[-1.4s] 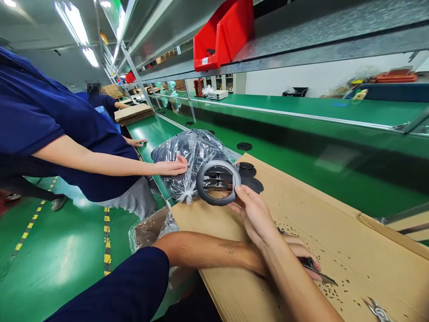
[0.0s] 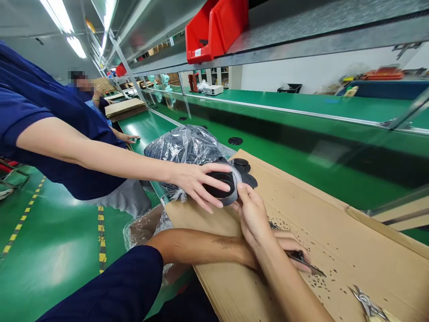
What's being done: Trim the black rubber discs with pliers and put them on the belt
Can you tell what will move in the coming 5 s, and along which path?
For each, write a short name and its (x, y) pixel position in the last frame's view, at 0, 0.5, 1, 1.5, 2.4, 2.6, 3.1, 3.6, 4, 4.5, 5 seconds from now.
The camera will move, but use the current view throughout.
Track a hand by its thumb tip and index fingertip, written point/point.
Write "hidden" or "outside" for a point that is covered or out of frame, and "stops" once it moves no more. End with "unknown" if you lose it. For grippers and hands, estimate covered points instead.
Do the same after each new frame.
round black plastic housing: (222, 183) (210, 181) (205, 191) (204, 190) (256, 195) (362, 232) (364, 282) (296, 229) (291, 224) (296, 235) (296, 238)
cream-handled cutting pliers: (370, 307) (370, 307) (370, 307) (370, 307) (370, 307) (370, 307) (370, 307) (370, 307) (407, 312) (346, 270) (342, 271)
black rubber disc: hidden (295, 252) (293, 253) (291, 251) (275, 217) (273, 212) (273, 204) (272, 198) stops
black crescent piece with stem: hidden (315, 266) (314, 268) (313, 267) (282, 228) (278, 222) (264, 206) stops
right hand: (239, 178)/(234, 184) (233, 176)/(230, 178) (213, 185)/(213, 179) (215, 190)/(213, 177) (281, 201)/(274, 181) (397, 244)/(391, 222) (393, 268)/(379, 250) outside/(389, 321) outside/(384, 314) (330, 284)/(326, 265) (327, 284)/(321, 264)

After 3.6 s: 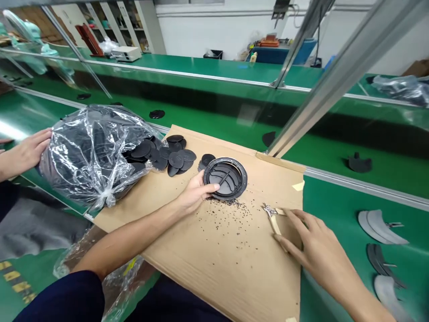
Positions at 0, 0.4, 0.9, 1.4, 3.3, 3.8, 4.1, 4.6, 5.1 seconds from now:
cream-handled cutting pliers: (273, 213) (282, 207) (243, 202) (242, 202) (264, 212) (273, 209) stops
black rubber disc: (208, 159) (208, 159) (208, 159) (208, 159) (208, 159) (207, 159) (210, 163) (234, 203) (241, 220)
black crescent piece with stem: (202, 167) (202, 167) (202, 167) (202, 167) (202, 167) (212, 169) (221, 181) (241, 220) (246, 227)
left hand: (221, 186)/(217, 170) (220, 187)/(212, 170) (221, 196)/(213, 179) (220, 199)/(214, 182) (131, 157)/(135, 154) (208, 164)/(212, 156) (215, 163)/(213, 163) (243, 201)/(244, 199) (249, 224)/(254, 216)
right hand: (278, 230)/(279, 210) (278, 212)/(275, 208) (244, 209)/(243, 197) (243, 210)/(241, 198) (263, 213)/(265, 199) (209, 160)/(212, 164) (223, 169)/(225, 172) (252, 214)/(251, 212) (250, 224)/(249, 223)

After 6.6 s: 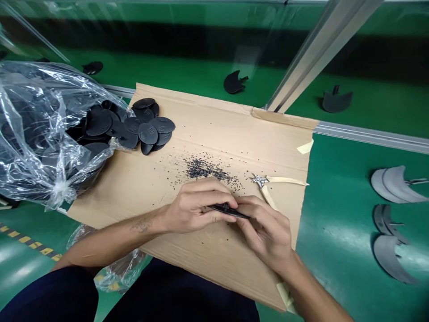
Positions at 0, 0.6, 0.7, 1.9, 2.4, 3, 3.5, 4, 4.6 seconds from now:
cream-handled cutting pliers: (263, 183) (265, 184) (267, 182) (251, 205) (272, 197) (251, 206) (248, 206) (250, 210) (278, 180)
black rubber disc: (223, 207) (216, 190) (215, 189) (224, 200) (222, 184) (215, 196) (218, 200) (219, 201) (182, 80)
black crescent piece with stem: (236, 214) (229, 188) (229, 190) (233, 202) (239, 189) (232, 211) (236, 211) (239, 214) (196, 80)
left hand: (239, 219)/(239, 210) (229, 192)/(235, 178) (226, 190)/(233, 179) (230, 203)/(243, 192) (224, 192)/(218, 179) (222, 203)/(220, 198) (221, 206)/(223, 200) (228, 209)/(224, 202) (185, 82)/(188, 76)
right hand: (238, 213)/(232, 217) (264, 191)/(268, 175) (269, 189)/(267, 174) (248, 204)/(249, 194) (258, 198)/(259, 186) (251, 204)/(249, 193) (249, 203)/(245, 193) (254, 203)/(246, 200) (273, 184)/(275, 172)

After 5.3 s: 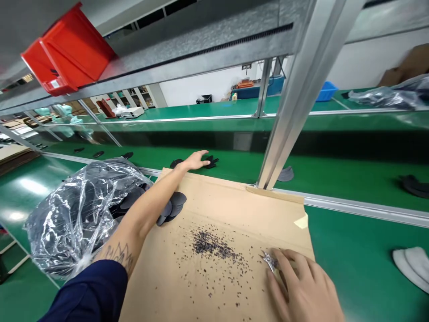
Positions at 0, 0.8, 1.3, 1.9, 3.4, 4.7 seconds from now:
cream-handled cutting pliers: (271, 263) (271, 263) (271, 263) (271, 263) (271, 263) (243, 295)
black crescent piece with stem: (181, 178) (163, 184) stops
black crescent piece with stem: (210, 163) (250, 254) (241, 260) (238, 306) (240, 321) (232, 288)
black rubber disc: hidden hidden (192, 214) (223, 287) (212, 310) (211, 283)
left hand: (209, 158)/(208, 154) (192, 212)/(196, 208) (191, 213)/(193, 207) (225, 280)/(233, 267) outside/(235, 306) (226, 293)/(230, 277)
right hand: (273, 265)/(271, 252) (251, 279)/(253, 255) (250, 288)/(247, 269) (235, 294)/(250, 320) (236, 313)/(219, 301) (246, 299)/(239, 274)

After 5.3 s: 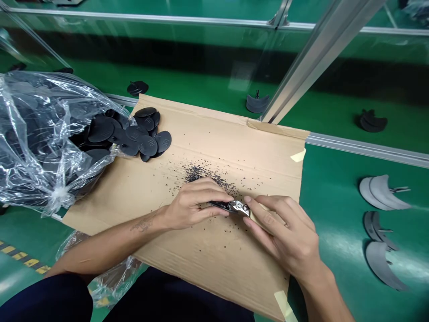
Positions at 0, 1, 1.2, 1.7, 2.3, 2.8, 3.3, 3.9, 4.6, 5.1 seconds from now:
cream-handled cutting pliers: (246, 210) (257, 203) (248, 215) (243, 213) (243, 214) (274, 187) stops
black crescent piece with stem: (226, 207) (233, 196) (237, 211) (236, 221) (239, 221) (216, 101) (207, 97) (185, 88) stops
black rubber disc: (216, 204) (219, 180) (224, 199) (219, 205) (221, 206) (205, 92) (222, 87) (182, 84) stops
black crescent piece with stem: (257, 105) (257, 105) (257, 105) (257, 105) (257, 105) (257, 105) (257, 105) (266, 170) (250, 199) (249, 203)
black rubber disc: hidden hidden hidden hidden hidden hidden hidden hidden (149, 140) (161, 143)
left hand: (229, 210)/(238, 200) (217, 178)/(215, 169) (227, 207)/(222, 195) (224, 215)/(217, 202) (226, 216)/(217, 204) (208, 100)/(211, 99) (229, 90)/(225, 86) (252, 155)/(257, 154) (154, 149)/(155, 134) (171, 149)/(166, 132)
right hand: (248, 210)/(247, 198) (252, 206)/(255, 185) (244, 217)/(245, 197) (248, 210)/(243, 196) (252, 208)/(242, 200) (274, 187)/(275, 178) (274, 191)/(274, 182) (269, 196)/(274, 169) (251, 199)/(251, 204) (251, 203)/(254, 213)

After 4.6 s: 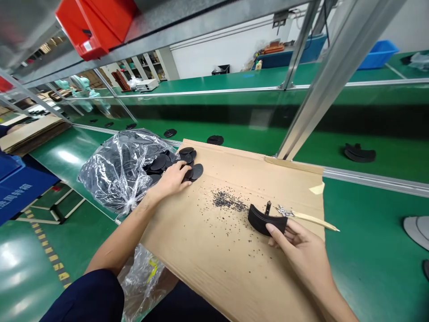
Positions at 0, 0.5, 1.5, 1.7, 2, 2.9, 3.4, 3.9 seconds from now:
black crescent piece with stem: (265, 223) (268, 227) (259, 236) (258, 237) (257, 235) (258, 230) (258, 229) hidden
black rubber disc: (186, 173) (196, 175) (247, 228) (248, 229) (248, 225) (239, 214) (235, 212) (243, 219)
left hand: (188, 180)/(190, 169) (203, 180)/(200, 168) (249, 230)/(259, 215) (248, 229)/(260, 213) (248, 228)/(258, 211) (240, 218)/(239, 205) (237, 214)/(241, 203) (243, 222)/(250, 205)
right hand: (266, 223)/(269, 232) (267, 226)/(272, 240) (254, 238)/(263, 254) (254, 237)/(263, 253) (254, 236)/(267, 253) (258, 233)/(272, 252) (258, 232)/(272, 251) unknown

